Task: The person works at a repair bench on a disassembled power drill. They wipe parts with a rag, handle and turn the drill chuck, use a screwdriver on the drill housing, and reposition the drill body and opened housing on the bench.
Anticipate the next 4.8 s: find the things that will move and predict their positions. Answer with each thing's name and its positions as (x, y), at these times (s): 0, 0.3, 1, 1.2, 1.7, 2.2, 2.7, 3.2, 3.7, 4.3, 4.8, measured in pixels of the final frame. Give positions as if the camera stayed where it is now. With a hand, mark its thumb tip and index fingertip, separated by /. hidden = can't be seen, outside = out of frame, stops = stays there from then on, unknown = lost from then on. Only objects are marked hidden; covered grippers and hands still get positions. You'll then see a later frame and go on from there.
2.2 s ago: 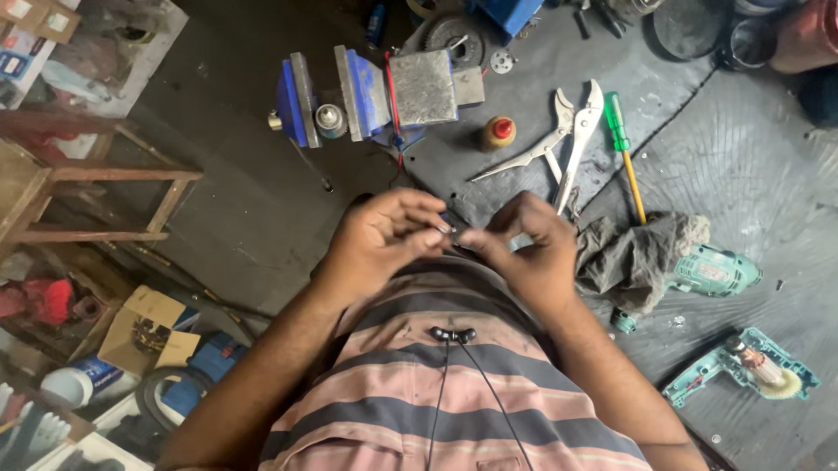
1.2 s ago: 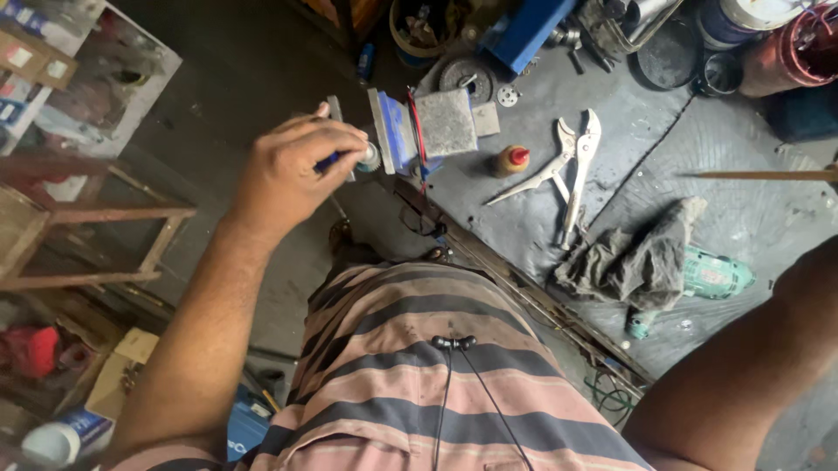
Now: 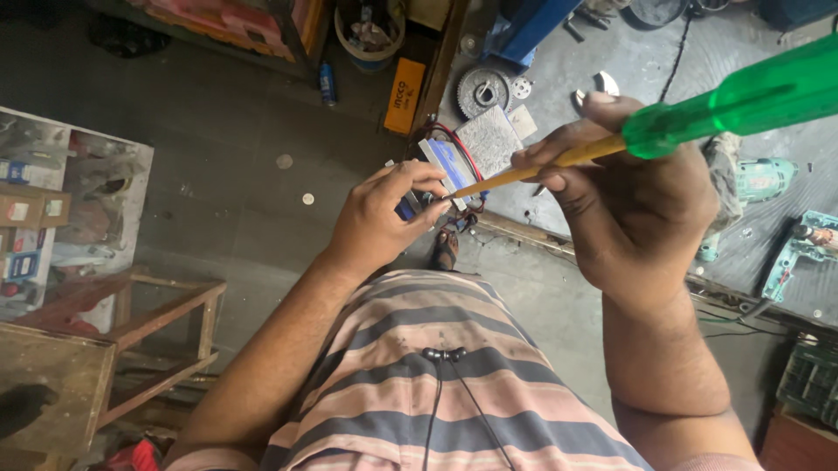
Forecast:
green-handled long screwdriver: (615, 144) (604, 145) (609, 165) (616, 169) (568, 202) (607, 190) (626, 213) (614, 176) (589, 166) (606, 187) (590, 164)
left hand: (445, 204)/(437, 171) (458, 211)/(461, 176) (507, 227)/(515, 162) (497, 216)/(506, 177) (456, 209)/(493, 183) (494, 219)/(506, 193) (480, 212)/(493, 173) (483, 212)/(514, 163) (479, 208)/(500, 148) (477, 208)/(501, 177) (484, 208)/(507, 172)
right hand: (551, 170)/(596, 108) (543, 172)/(550, 125) (528, 200)/(540, 169) (530, 215)/(537, 170) (512, 219)/(524, 198) (511, 242)/(541, 196) (508, 222)/(518, 184) (521, 195)/(528, 162) (520, 202)/(525, 170) (508, 209)/(517, 164) (522, 179)/(523, 165)

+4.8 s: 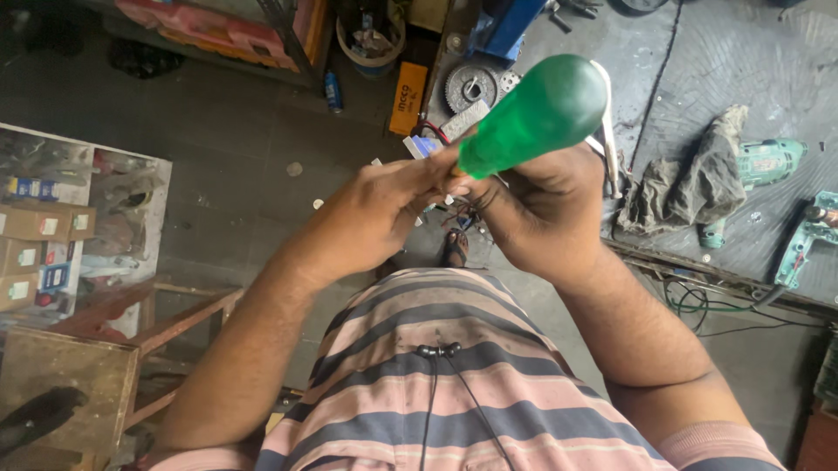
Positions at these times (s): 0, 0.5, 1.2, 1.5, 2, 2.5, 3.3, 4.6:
green-handled long screwdriver: (478, 157) (479, 147) (460, 149) (467, 127) (433, 159) (803, 30) (677, 98) (677, 98)
metal gear and spindle assembly: (417, 198) (417, 198) (417, 198) (417, 198) (417, 198) (417, 198) (438, 188) (417, 205)
blue vise sliding jaw with handle: hidden hidden hidden hidden (367, 185) (376, 195) (395, 191) (375, 202)
left hand: (441, 202)/(457, 168) (436, 203)/(457, 158) (442, 195)/(440, 152) (440, 198)/(457, 163) (404, 188)/(418, 144) (340, 209)/(333, 193) (403, 223)/(420, 240) (359, 240)/(354, 217)
right hand: (455, 174)/(454, 160) (446, 177)/(441, 149) (439, 179)/(427, 169) (420, 168)/(427, 156) (404, 189)/(404, 190) (789, 35)/(798, 13) (443, 199)/(435, 179) (412, 221)/(410, 214)

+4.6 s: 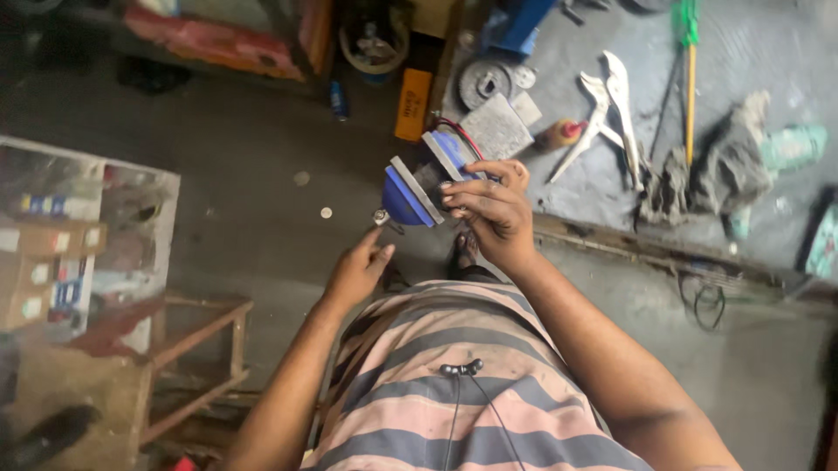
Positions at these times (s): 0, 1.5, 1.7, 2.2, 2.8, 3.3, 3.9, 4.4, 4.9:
grey rag: (714, 170) (714, 170) (714, 170) (775, 175) outside outside outside outside outside
metal gear and spindle assembly: (452, 196) (513, 279) (533, 276) (649, 152) (654, 134) stops
blue vise sliding jaw with handle: (407, 196) (389, 177) stops
left hand: (392, 235)/(384, 214) (523, 312)/(528, 268) (566, 301)/(567, 257) (707, 184)/(686, 160) outside outside outside outside outside
right hand: (451, 210)/(450, 202) (572, 293)/(555, 277) (603, 285)/(590, 276) (751, 213)/(832, 179) outside outside outside outside outside

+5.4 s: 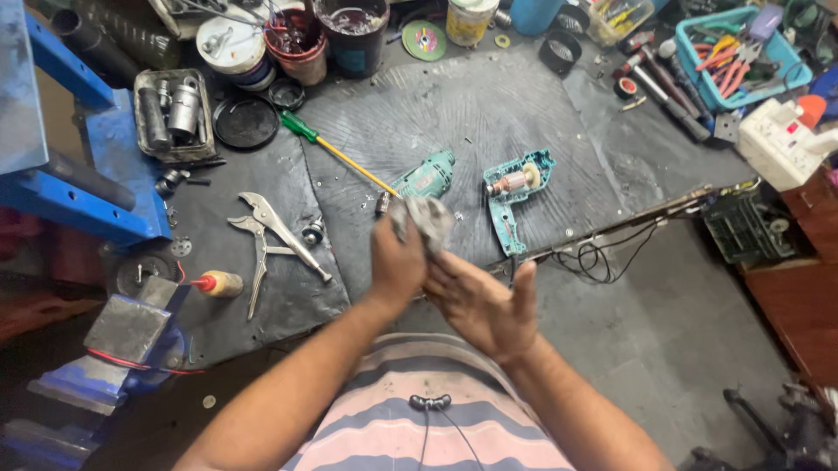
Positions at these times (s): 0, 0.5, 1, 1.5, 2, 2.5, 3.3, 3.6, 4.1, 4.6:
grey rag: (424, 225) (459, 290) (381, 195) (393, 203) (436, 264) (449, 280) (470, 283) (459, 300) (462, 301) (480, 325)
metal drill chuck: (384, 204) (384, 204) hidden hidden hidden hidden (459, 280) (473, 292) (471, 288) (480, 311)
left hand: (416, 224)/(421, 219) (425, 288)/(450, 276) (391, 207)/(375, 183) (404, 209)/(390, 195) (430, 252)/(430, 235) (422, 252)/(432, 228) (449, 298)/(450, 272) (437, 294)/(455, 275) (455, 315)/(454, 268) (456, 293)/(471, 281)
right hand: (536, 268)/(425, 251) (468, 272)/(505, 202) (520, 239)/(546, 212) (481, 275)/(484, 253) (426, 299)/(436, 261) (450, 311)/(458, 279) (472, 308)/(476, 272) (495, 299)/(477, 281) (472, 324)/(476, 297) (518, 299)/(502, 285)

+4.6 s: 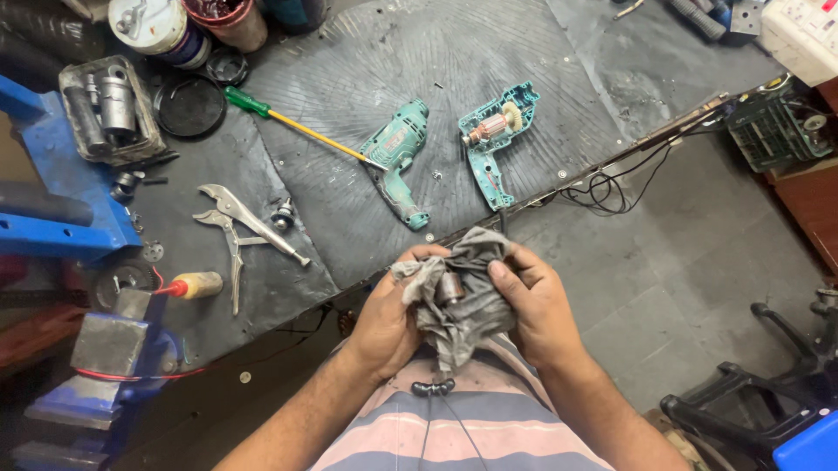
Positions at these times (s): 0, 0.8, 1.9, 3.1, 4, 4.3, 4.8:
grey rag: (458, 298) (560, 266) (537, 286) (562, 297) (557, 231) (570, 250) (559, 261)
metal drill chuck: (450, 288) hidden (505, 254) hidden hidden (537, 252) hidden
left hand: (423, 271)/(441, 254) (542, 280)/(541, 250) (528, 278)/(514, 236) (540, 279)/(549, 262) (551, 261)/(527, 262) (527, 250)/(498, 228) (548, 285)/(538, 252)
right hand: (497, 266)/(481, 250) (566, 299)/(574, 240) (552, 273)/(537, 266) (549, 292)/(527, 271) (505, 276)/(510, 251) (520, 284)/(521, 255) (529, 297)/(519, 258)

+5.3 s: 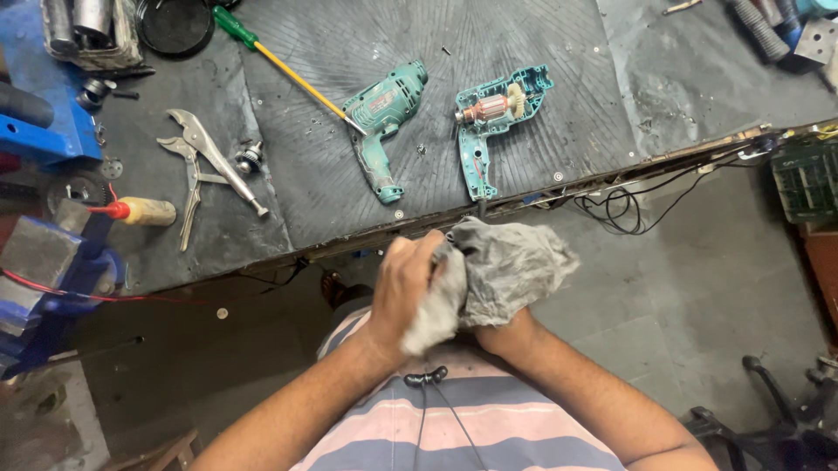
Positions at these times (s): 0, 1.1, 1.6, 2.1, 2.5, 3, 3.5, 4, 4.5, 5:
grey rag: (491, 275) (507, 315) (541, 311) (512, 314) (487, 249) (451, 250) (460, 289) (403, 262) (427, 274) (249, 113)
left hand: (467, 279)/(447, 248) (492, 280)/(485, 262) (503, 330)/(492, 302) (486, 304)/(491, 275) (419, 266)/(432, 248) (417, 242)/(431, 201) (442, 267)/(472, 217) (378, 219)/(405, 203) (417, 259)/(425, 242) (298, 200)/(302, 164)
right hand: (453, 296)/(457, 262) (449, 301)/(451, 278) (474, 306)/(493, 278) (463, 308)/(474, 283) (438, 265)/(445, 238) (425, 247)/(434, 224) (479, 293)/(498, 288) (451, 294)/(448, 261) (459, 239)/(430, 235) (461, 272)/(453, 239)

